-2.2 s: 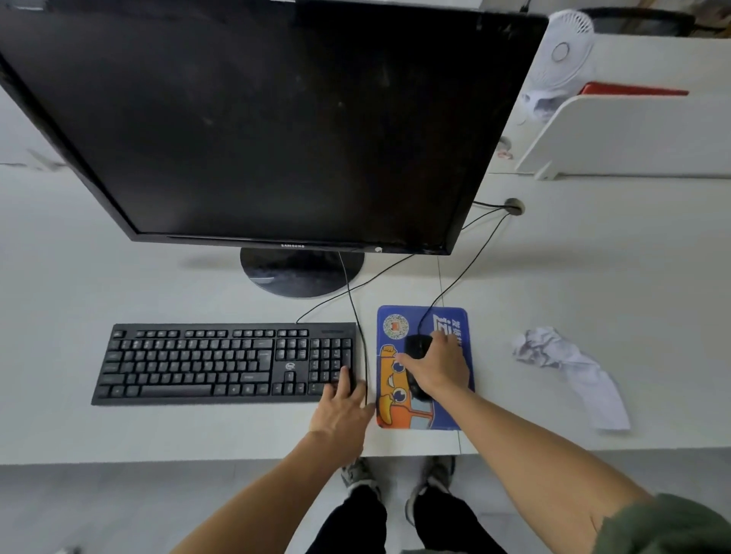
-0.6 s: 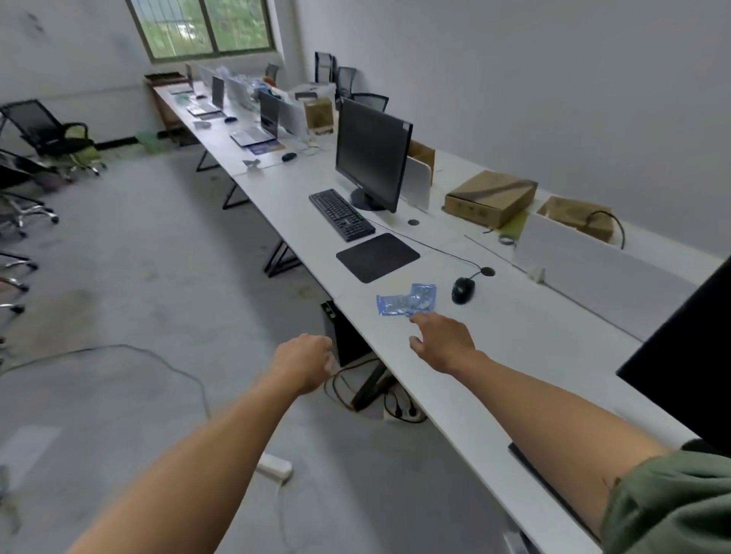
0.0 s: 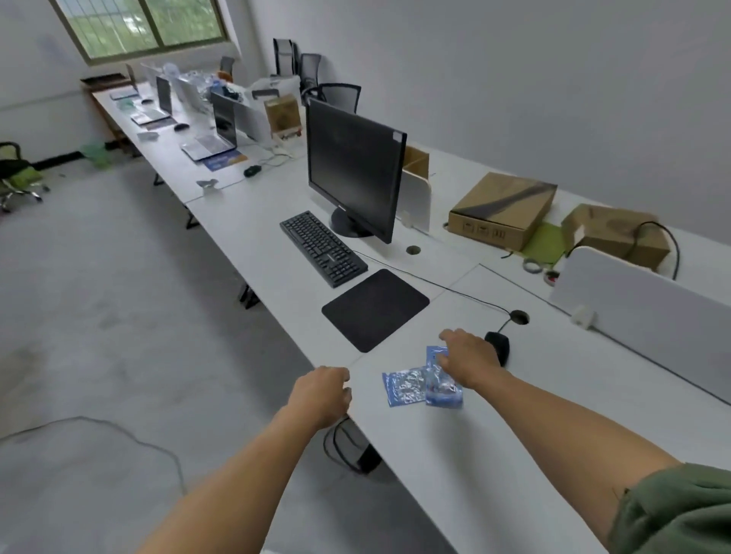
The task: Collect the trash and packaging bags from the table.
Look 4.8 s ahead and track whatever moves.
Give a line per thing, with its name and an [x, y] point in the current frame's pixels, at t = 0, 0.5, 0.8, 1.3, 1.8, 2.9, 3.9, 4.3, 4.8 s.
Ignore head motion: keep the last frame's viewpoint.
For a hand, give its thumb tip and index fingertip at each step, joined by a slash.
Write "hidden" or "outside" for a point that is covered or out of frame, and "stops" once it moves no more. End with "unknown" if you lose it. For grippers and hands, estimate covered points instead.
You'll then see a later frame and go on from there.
black wired mouse: [498, 347] [498, 347] [498, 347] [498, 347] [496, 337] [372, 300] [375, 308] stops
left hand: [346, 384]/[346, 376] [337, 325]/[340, 320] [320, 295]/[323, 296] [345, 303]/[356, 297] [350, 318]/[371, 293] [318, 272]/[354, 252] [333, 281]/[351, 284] [333, 283]/[348, 286] [321, 294]/[341, 295]
right hand: [441, 352]/[443, 338] [439, 331]/[448, 323] [396, 309]/[410, 304] [438, 327]/[460, 327] [480, 335]/[508, 341] [361, 287]/[390, 297] [392, 313]/[407, 321] [389, 313]/[409, 313] [360, 290]/[388, 294]

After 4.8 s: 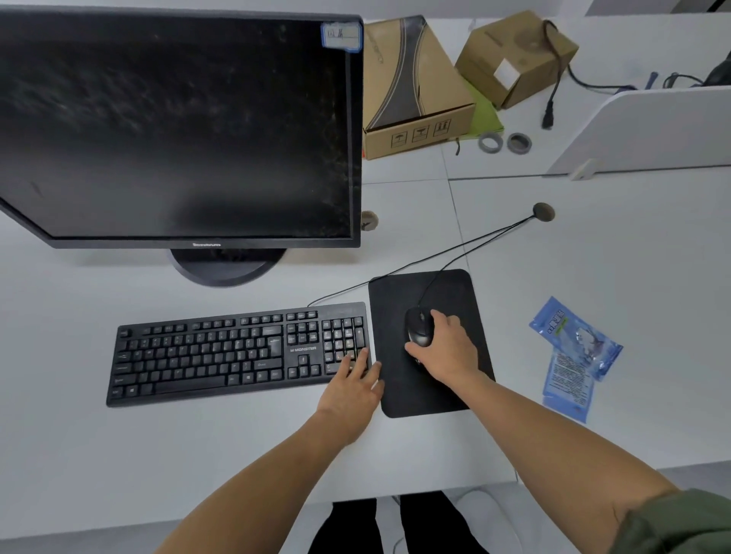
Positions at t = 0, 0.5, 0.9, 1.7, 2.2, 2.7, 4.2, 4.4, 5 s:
black wired mouse: [420, 331] [427, 345] [427, 345] hidden hidden hidden hidden hidden hidden
black mouse pad: [429, 343] [430, 344] [438, 352] [433, 386] hidden hidden hidden hidden hidden
left hand: [363, 401]/[382, 370] [368, 426]/[379, 407] [375, 442]/[385, 410] [230, 541]/[228, 508] outside outside outside outside outside
right hand: [406, 343]/[433, 311] [484, 372]/[501, 369] [488, 381]/[496, 396] [325, 364]/[330, 361] outside outside outside outside outside

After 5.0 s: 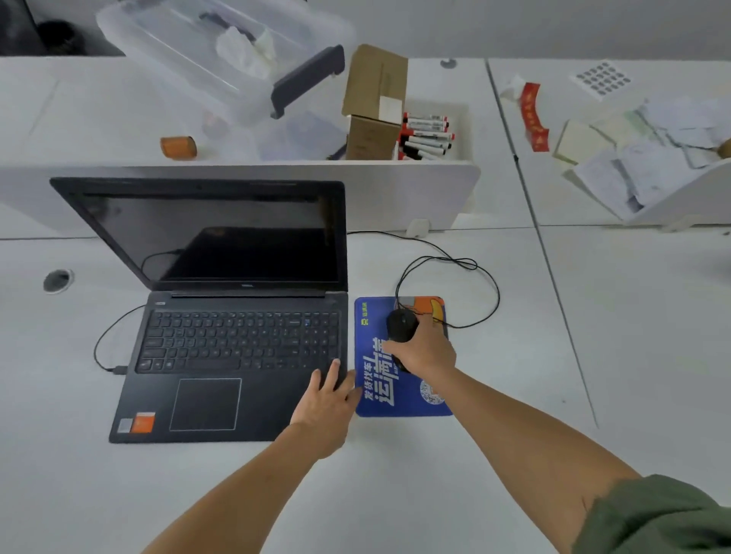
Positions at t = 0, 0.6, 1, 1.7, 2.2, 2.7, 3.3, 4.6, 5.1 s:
black wired mouse: [402, 331] [400, 334] [401, 342] [395, 396] hidden hidden hidden hidden hidden
left hand: [345, 422]/[360, 377] [338, 424]/[358, 378] [333, 435]/[353, 392] outside/[148, 529] outside outside outside outside outside
right hand: [380, 341]/[408, 324] [378, 346]/[418, 331] [385, 359]/[424, 349] [240, 410]/[250, 377] outside outside outside outside outside

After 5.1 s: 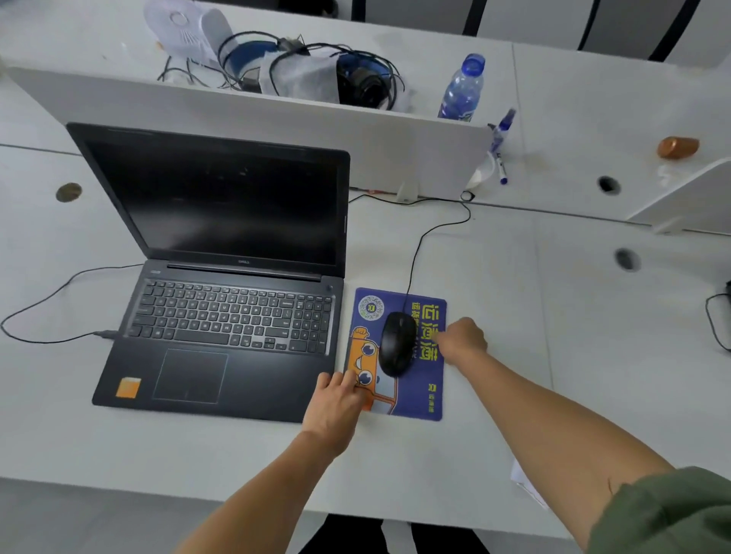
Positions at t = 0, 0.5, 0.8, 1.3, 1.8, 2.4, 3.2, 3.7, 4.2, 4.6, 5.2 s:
left hand: [349, 404]/[361, 386] [340, 430]/[351, 414] [344, 417]/[356, 386] [337, 435]/[341, 415] [154, 520]/[153, 495] outside outside outside outside outside outside
right hand: [434, 338]/[446, 341] [417, 317]/[430, 316] [372, 337]/[406, 308] [386, 331]/[412, 310] [223, 381]/[250, 363] outside outside outside outside outside outside

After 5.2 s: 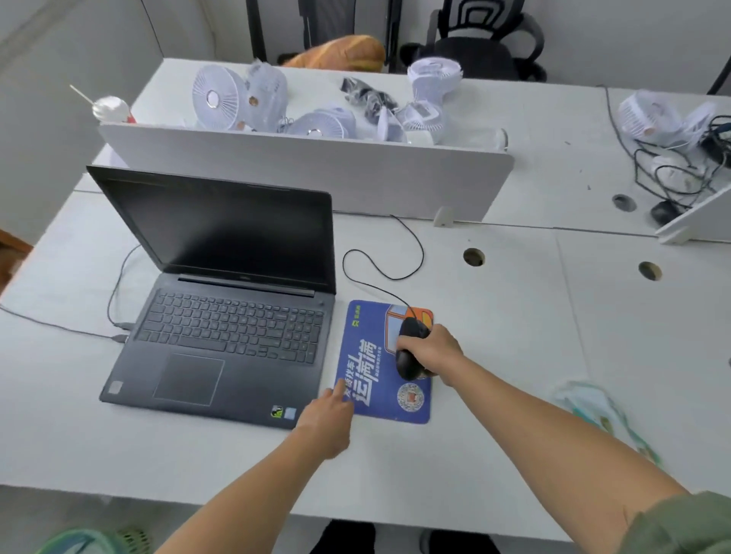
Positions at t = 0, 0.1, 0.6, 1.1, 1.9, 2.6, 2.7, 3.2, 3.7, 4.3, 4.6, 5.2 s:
black wired mouse: [411, 347] [396, 349] [387, 354] [389, 354] [389, 354] [389, 354] [389, 354] hidden hidden hidden hidden hidden
white and teal plastic wipes bag: [603, 418] [603, 418] [603, 418] [603, 418] [603, 418] [725, 504] outside outside outside outside outside outside
left hand: [343, 422]/[348, 400] [342, 422]/[347, 401] [337, 422]/[346, 402] [333, 425]/[340, 407] [488, 446]/[481, 426] outside outside outside outside outside outside outside
right hand: [395, 343]/[416, 339] [380, 345]/[402, 339] [364, 349]/[405, 334] [412, 345]/[426, 354] [613, 450]/[665, 433] outside outside outside outside outside outside outside

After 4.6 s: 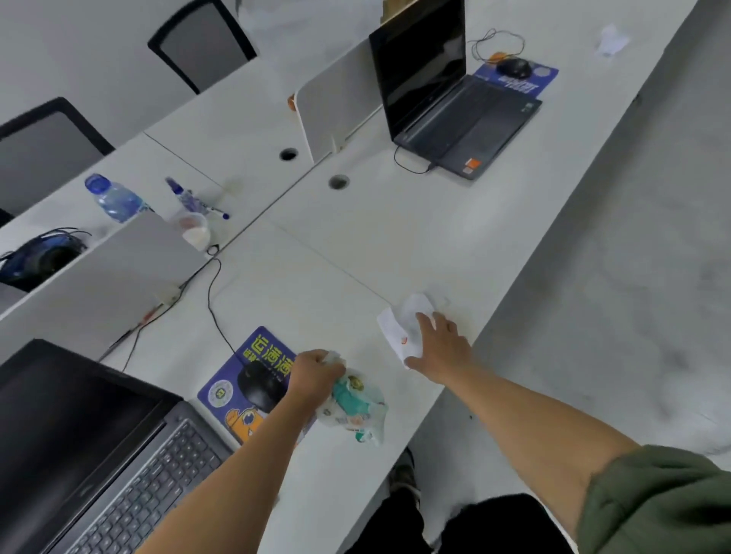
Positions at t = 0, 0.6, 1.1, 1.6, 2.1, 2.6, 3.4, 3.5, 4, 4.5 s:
white and teal plastic wipes bag: [353, 406] [485, 307] [550, 227] [553, 130] [601, 81] [608, 59] outside hidden hidden hidden
crumpled white paper with red marks: [408, 327] [495, 254] [562, 193] [574, 117] [608, 70] [615, 57] outside outside outside outside
small crumpled white paper: [612, 41] [612, 41] [612, 41] [612, 41] [612, 41] [612, 39] outside outside outside outside
left hand: [344, 369]/[338, 376] [492, 260]/[486, 243] [566, 183]/[559, 189] [575, 87]/[562, 102] [606, 54]/[609, 49] [609, 37]/[609, 30] outside outside outside outside
right hand: [407, 360]/[421, 317] [533, 252]/[534, 260] [593, 189]/[596, 195] [620, 98]/[616, 100] [663, 50]/[657, 51] [629, 38]/[634, 41] outside outside outside outside

